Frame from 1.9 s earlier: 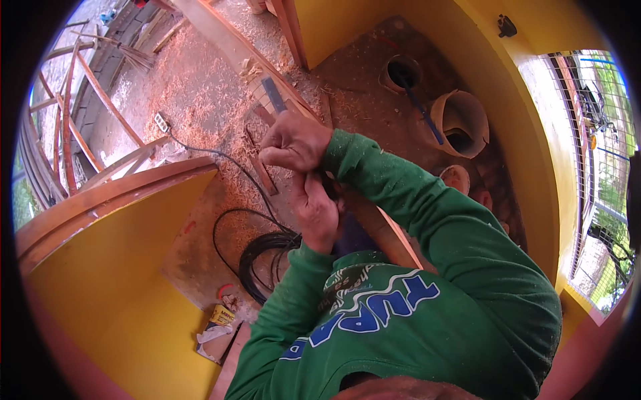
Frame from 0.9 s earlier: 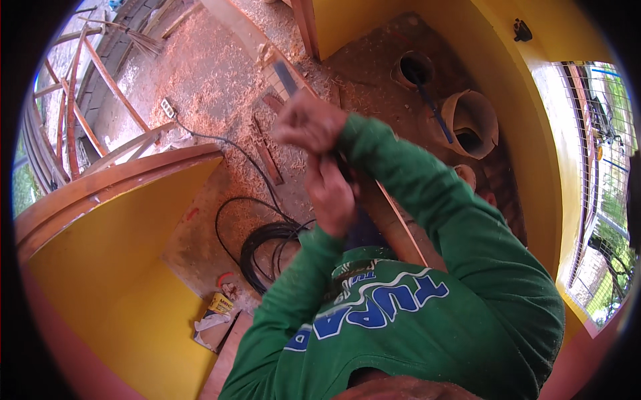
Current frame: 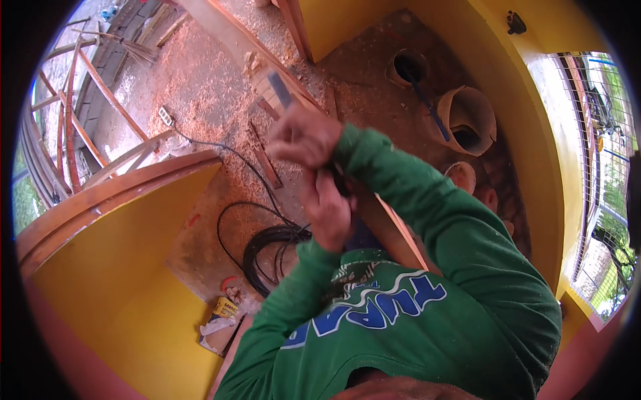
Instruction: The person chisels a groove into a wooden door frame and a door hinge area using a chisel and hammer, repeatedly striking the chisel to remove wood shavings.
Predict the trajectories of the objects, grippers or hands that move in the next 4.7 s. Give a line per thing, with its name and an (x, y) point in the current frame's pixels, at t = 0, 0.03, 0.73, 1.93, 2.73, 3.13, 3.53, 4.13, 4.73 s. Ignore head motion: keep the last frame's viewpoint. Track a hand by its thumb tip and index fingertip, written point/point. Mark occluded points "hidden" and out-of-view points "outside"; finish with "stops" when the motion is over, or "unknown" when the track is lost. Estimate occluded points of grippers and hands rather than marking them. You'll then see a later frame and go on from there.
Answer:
chisel with black and yellow handle: (287, 104) (290, 108) (281, 96) (271, 89) (273, 106) (268, 89) (265, 104) (278, 99) (263, 95)
left hand: (339, 159)/(337, 147) (340, 158)/(336, 146) (312, 156)/(319, 142) (329, 162)/(319, 138) (324, 166)/(319, 151) (318, 161)/(316, 146) (308, 160)/(311, 149) (315, 164)/(317, 148) (306, 160)/(309, 143)
right hand: (266, 141)/(297, 136) (268, 144)/(297, 138) (265, 143)/(290, 142) (257, 143)/(285, 138) (259, 149)/(284, 144) (257, 140)/(285, 135) (243, 143)/(271, 134) (258, 144)/(285, 139) (249, 143)/(275, 139)

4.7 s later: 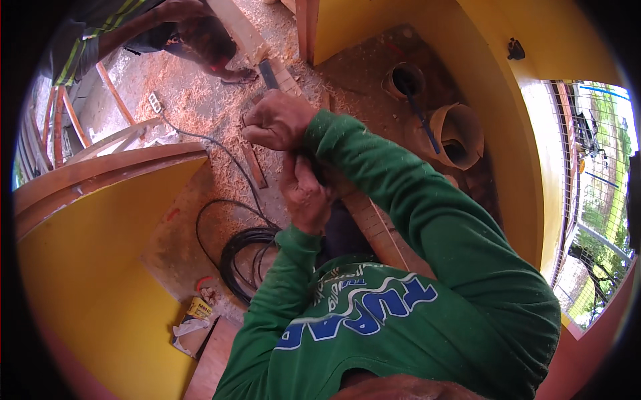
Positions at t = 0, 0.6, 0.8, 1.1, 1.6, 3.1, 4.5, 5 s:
chisel with black and yellow handle: (273, 88) (255, 123) (213, 162) (211, 212) (222, 169) (339, 9) (307, 64) (295, 76)
left hand: (309, 157)/(312, 142) (270, 172)/(265, 145) (217, 208)/(214, 182) (244, 245)/(231, 221) (236, 199)/(236, 195) (296, 18)/(293, 19) (279, 15)/(291, 31) (267, 29)/(270, 39)
right hand: (253, 135)/(278, 134) (277, 54)/(282, 51) (265, 84)/(274, 53) (273, 99)/(268, 73) (319, 120)/(334, 74) (318, 105)/(322, 88) (289, 16)/(293, 29) (298, 23)/(290, 40)

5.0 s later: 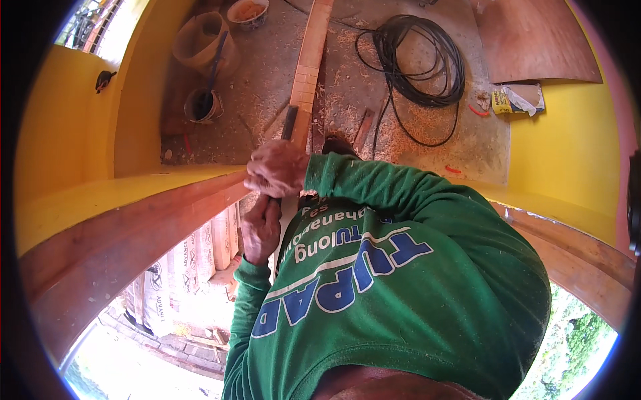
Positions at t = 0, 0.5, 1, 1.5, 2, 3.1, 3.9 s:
chisel with black and yellow handle: (286, 136) (287, 123) (287, 116) (287, 127) (287, 114) (279, 134) (284, 105)
left hand: (273, 199)/(278, 191) (275, 186)/(277, 189) (278, 179)/(278, 180) (280, 185)/(282, 176) (278, 171)/(280, 163) (269, 197)/(275, 193) (271, 177)/(273, 179)
right hand: (247, 181)/(264, 174) (250, 175)/(267, 170) (250, 165)/(264, 162) (254, 170)/(266, 171) (250, 153)/(268, 150) (242, 185)/(260, 180) (239, 151)/(258, 150)

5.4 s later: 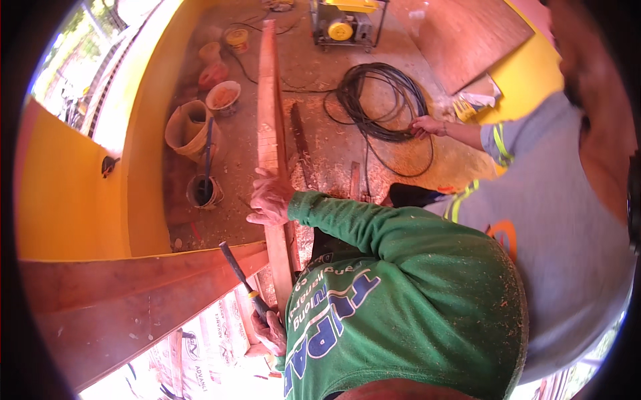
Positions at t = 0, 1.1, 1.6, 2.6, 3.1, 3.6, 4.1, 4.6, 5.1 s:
chisel with black and yellow handle: (248, 287) (240, 289) (244, 299) (269, 187) (272, 168) (270, 179) (268, 168) (269, 194) (269, 196)
left hand: (268, 310)/(264, 304) (266, 307)/(257, 303) (271, 317)/(255, 316) (268, 234)/(273, 234) (274, 222)/(275, 219) (275, 232)/(279, 236) (274, 228)/(274, 232) (275, 244)/(279, 248) (275, 241)/(278, 239)
right hand: (251, 219)/(266, 211) (254, 216)/(263, 209) (255, 226)/(265, 219) (247, 227)/(254, 225) (243, 211)/(265, 208) (245, 223)/(265, 217) (243, 217)/(263, 213) (245, 237)/(264, 230) (243, 230)/(262, 225)

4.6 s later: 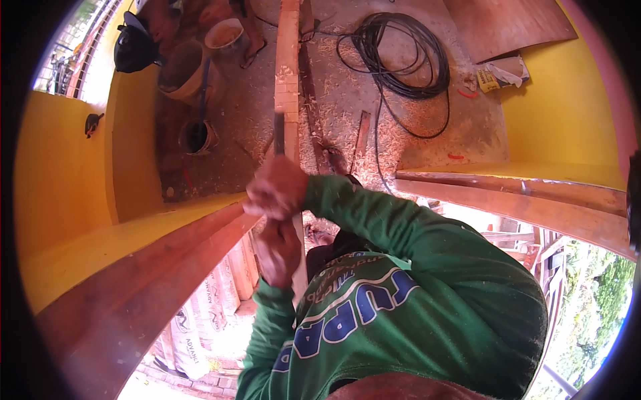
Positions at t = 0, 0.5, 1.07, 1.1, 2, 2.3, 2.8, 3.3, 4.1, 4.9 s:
chisel with black and yellow handle: (279, 150) (278, 152) (275, 113) (275, 107) (280, 124) (279, 128) (279, 127) (278, 118) (275, 124) (283, 149)
left hand: (281, 209)/(285, 212) (281, 205)/(284, 201) (276, 178)/(276, 179) (274, 180)/(275, 182) (273, 188)/(278, 193) (275, 185)/(279, 181) (277, 192)/(279, 191) (279, 185)/(283, 186) (272, 199)/(277, 198) (277, 222)/(283, 225)
right hand: (248, 202)/(270, 193) (245, 193)/(268, 186) (241, 167)/(265, 164) (237, 164)/(262, 159) (239, 178)/(265, 170) (240, 174)/(265, 167) (241, 178)/(267, 172) (238, 176)/(264, 169) (233, 187)/(257, 180) (246, 208)/(272, 198)

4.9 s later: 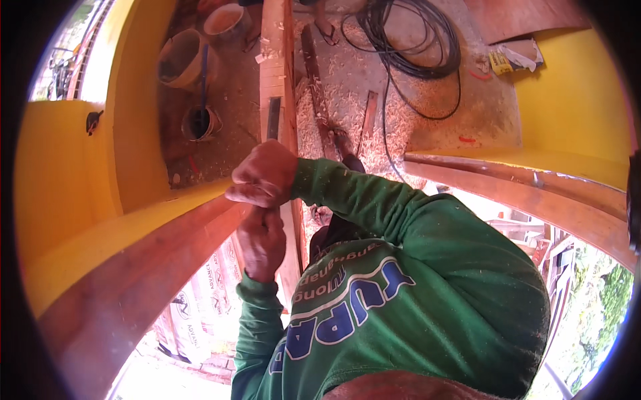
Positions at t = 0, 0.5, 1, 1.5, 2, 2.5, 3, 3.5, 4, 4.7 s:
chisel with black and yellow handle: (272, 135) (271, 130) (272, 125) (279, 133) (275, 115) (277, 99) (271, 93) (270, 103) (276, 103) (276, 114)
left hand: (269, 210)/(277, 213) (274, 200)/(282, 202) (273, 194)/(279, 193) (276, 190)/(281, 186) (272, 177)/(279, 178) (271, 165)/(277, 162) (274, 158)/(279, 158) (276, 170)/(282, 165) (275, 164)/(280, 160) (275, 187)/(280, 191)
right hand: (235, 198)/(262, 186) (237, 195)/(264, 180) (233, 183)/(261, 172) (240, 178)/(267, 168) (236, 163)/(264, 155) (233, 154)/(262, 148) (232, 147)/(257, 142) (232, 154)/(258, 152) (232, 146)/(260, 138) (236, 178)/(260, 172)

